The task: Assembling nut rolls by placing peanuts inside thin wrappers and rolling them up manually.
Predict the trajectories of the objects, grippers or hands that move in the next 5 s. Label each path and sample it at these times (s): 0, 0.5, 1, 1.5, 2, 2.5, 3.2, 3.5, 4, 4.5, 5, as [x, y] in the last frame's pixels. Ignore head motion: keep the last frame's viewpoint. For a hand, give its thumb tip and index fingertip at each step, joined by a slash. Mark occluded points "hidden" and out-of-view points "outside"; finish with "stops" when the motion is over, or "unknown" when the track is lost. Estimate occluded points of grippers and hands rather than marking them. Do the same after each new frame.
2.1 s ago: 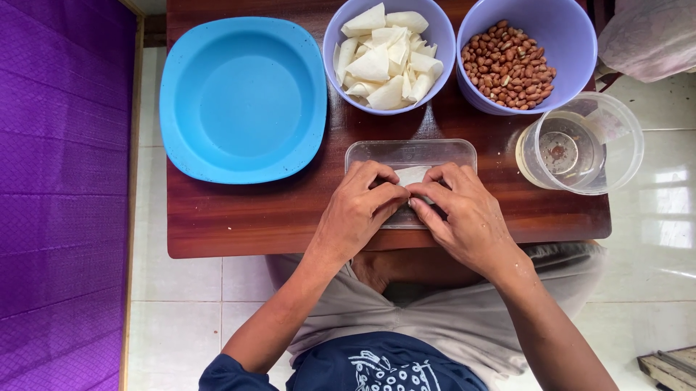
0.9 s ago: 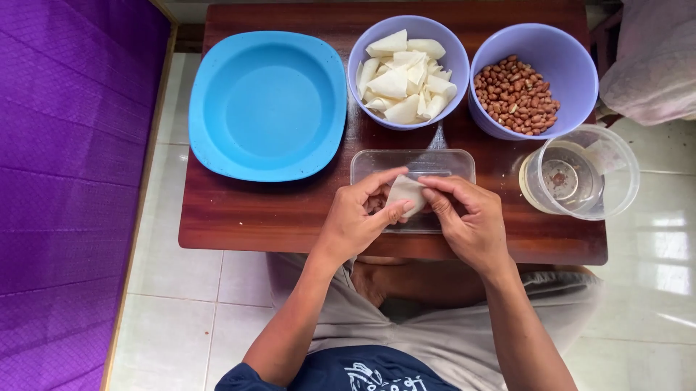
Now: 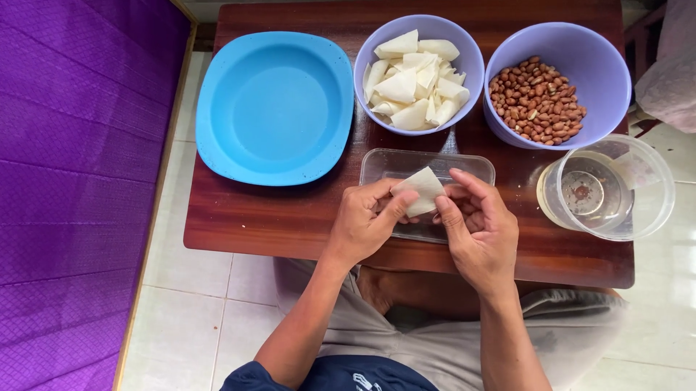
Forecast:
thin white square wrapper: [420, 191] [422, 192] [417, 197] [415, 194] [415, 196] [413, 195] [425, 196] [428, 203] [433, 199] [438, 171] [460, 161]
left hand: [414, 195]/[420, 190] [418, 204]/[416, 201] [411, 205]/[411, 205] [411, 206]/[409, 204] [413, 207]/[410, 204] [419, 205]/[421, 191] [418, 198]/[421, 189] [423, 200]/[423, 187] [424, 198]/[428, 191] [434, 160]/[440, 152] [441, 159]/[454, 144]
right hand: [440, 198]/[452, 169] [445, 198]/[455, 171] [432, 207]/[444, 179] [437, 204]/[448, 179] [437, 203]/[449, 179] [431, 205]/[441, 179] [431, 205]/[448, 167] [442, 204]/[462, 173] [444, 201]/[467, 161] [455, 169]/[468, 126] [465, 168]/[494, 115]

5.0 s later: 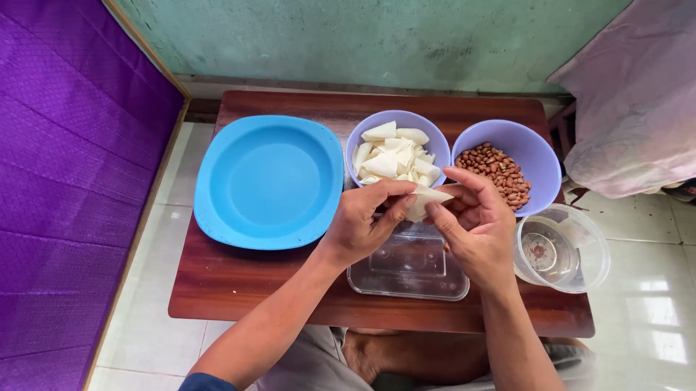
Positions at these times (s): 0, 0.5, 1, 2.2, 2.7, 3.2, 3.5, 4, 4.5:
thin white square wrapper: [425, 202] [426, 210] [419, 219] [419, 212] [418, 214] [417, 215] [405, 214] [414, 213] [416, 214]
left hand: [410, 199]/[419, 188] [417, 208]/[418, 204] [410, 211]/[419, 203] [404, 205]/[414, 196] [408, 217]/[418, 196] [407, 207]/[417, 201] [417, 224]/[417, 204] [417, 220]/[417, 213] [414, 218]/[409, 214]
right hand: [430, 208]/[448, 168] [430, 216]/[445, 179] [433, 213]/[441, 184] [433, 210]/[432, 198] [437, 208]/[431, 215] [405, 231]/[418, 201] [420, 216]/[423, 211] [420, 216]/[422, 214] [423, 222]/[426, 208]

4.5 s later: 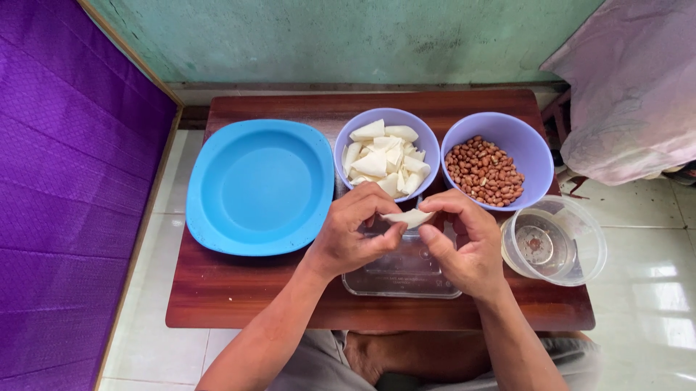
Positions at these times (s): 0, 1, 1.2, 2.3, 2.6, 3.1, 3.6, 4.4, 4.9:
left hand: [407, 223]/[402, 218] [408, 231]/[402, 224] [407, 228]/[402, 222] [405, 225]/[398, 224] [400, 224]/[395, 223] [402, 230]/[399, 227] [400, 217]/[405, 213] [393, 212]/[401, 201] [405, 219]/[412, 201]
right hand: [417, 226]/[420, 212] [412, 229]/[416, 226] [418, 228]/[420, 229] [415, 228]/[418, 229] [414, 229]/[419, 233] [410, 235]/[413, 234] [416, 225]/[418, 224] [433, 213]/[424, 218] [445, 214]/[423, 205]

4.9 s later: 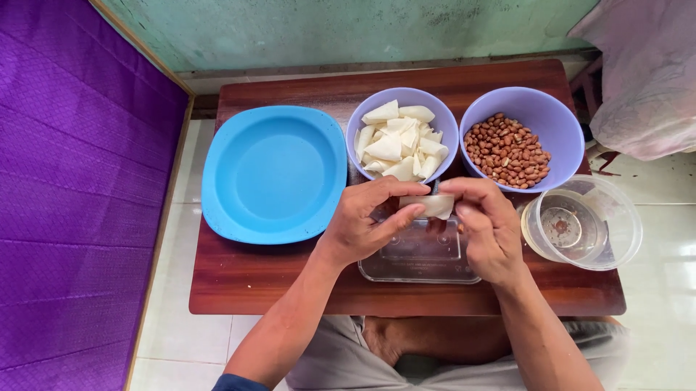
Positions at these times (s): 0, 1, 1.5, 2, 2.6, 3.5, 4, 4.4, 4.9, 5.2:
left hand: [422, 207]/[429, 187] [420, 205]/[423, 196] [414, 214]/[429, 193] [414, 210]/[418, 209] [417, 210]/[418, 214] [412, 210]/[411, 216] [413, 204]/[420, 196] [411, 201]/[418, 194] [410, 202]/[420, 191] [409, 204]/[423, 198]
right hand: [464, 199]/[440, 190] [436, 206]/[441, 192] [448, 204]/[449, 196] [432, 244]/[435, 198] [434, 216]/[443, 205] [422, 226]/[426, 212] [437, 212]/[440, 205] [432, 215]/[436, 200] [440, 204]/[438, 199] [451, 200]/[442, 208]

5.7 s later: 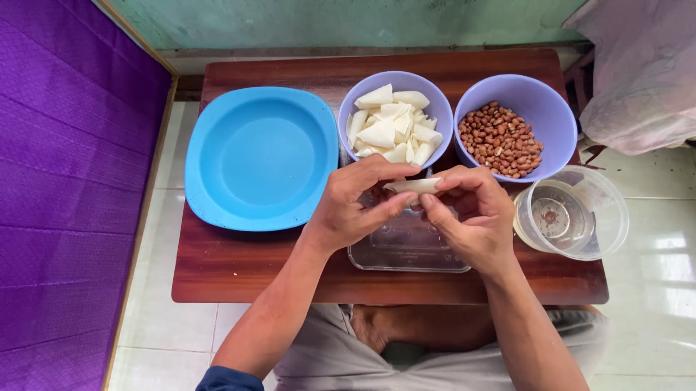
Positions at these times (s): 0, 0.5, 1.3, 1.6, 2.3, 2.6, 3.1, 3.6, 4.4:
thin white square wrapper: [413, 188] [426, 186] [429, 218] [427, 217] [408, 223] [412, 220] [410, 216] stops
left hand: [413, 195]/[418, 166] [411, 188]/[418, 174] [404, 218]/[410, 190] [412, 215]/[412, 189] [399, 228]/[404, 210] [406, 231]/[402, 213] [404, 229]/[401, 210] [407, 232]/[400, 208] [401, 230]/[407, 223]
right hand: [426, 200]/[440, 189] [433, 191]/[427, 173] [446, 217]/[445, 204] [440, 221]/[439, 204] [450, 209]/[440, 200] [448, 206]/[439, 200] [450, 206]/[442, 198] [467, 206]/[445, 194] [441, 211]/[435, 203]

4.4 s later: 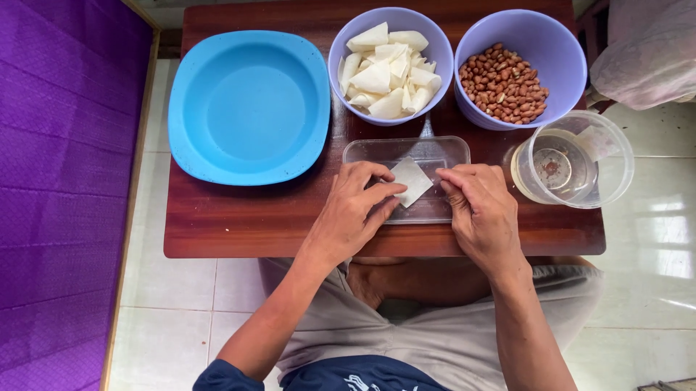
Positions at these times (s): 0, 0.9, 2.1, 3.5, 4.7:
left hand: [398, 199]/[405, 191] [395, 200]/[392, 198] stops
right hand: [442, 178]/[436, 170] [425, 178]/[420, 176] [411, 187]/[409, 185] [410, 187]/[410, 185] [408, 198]/[404, 197]

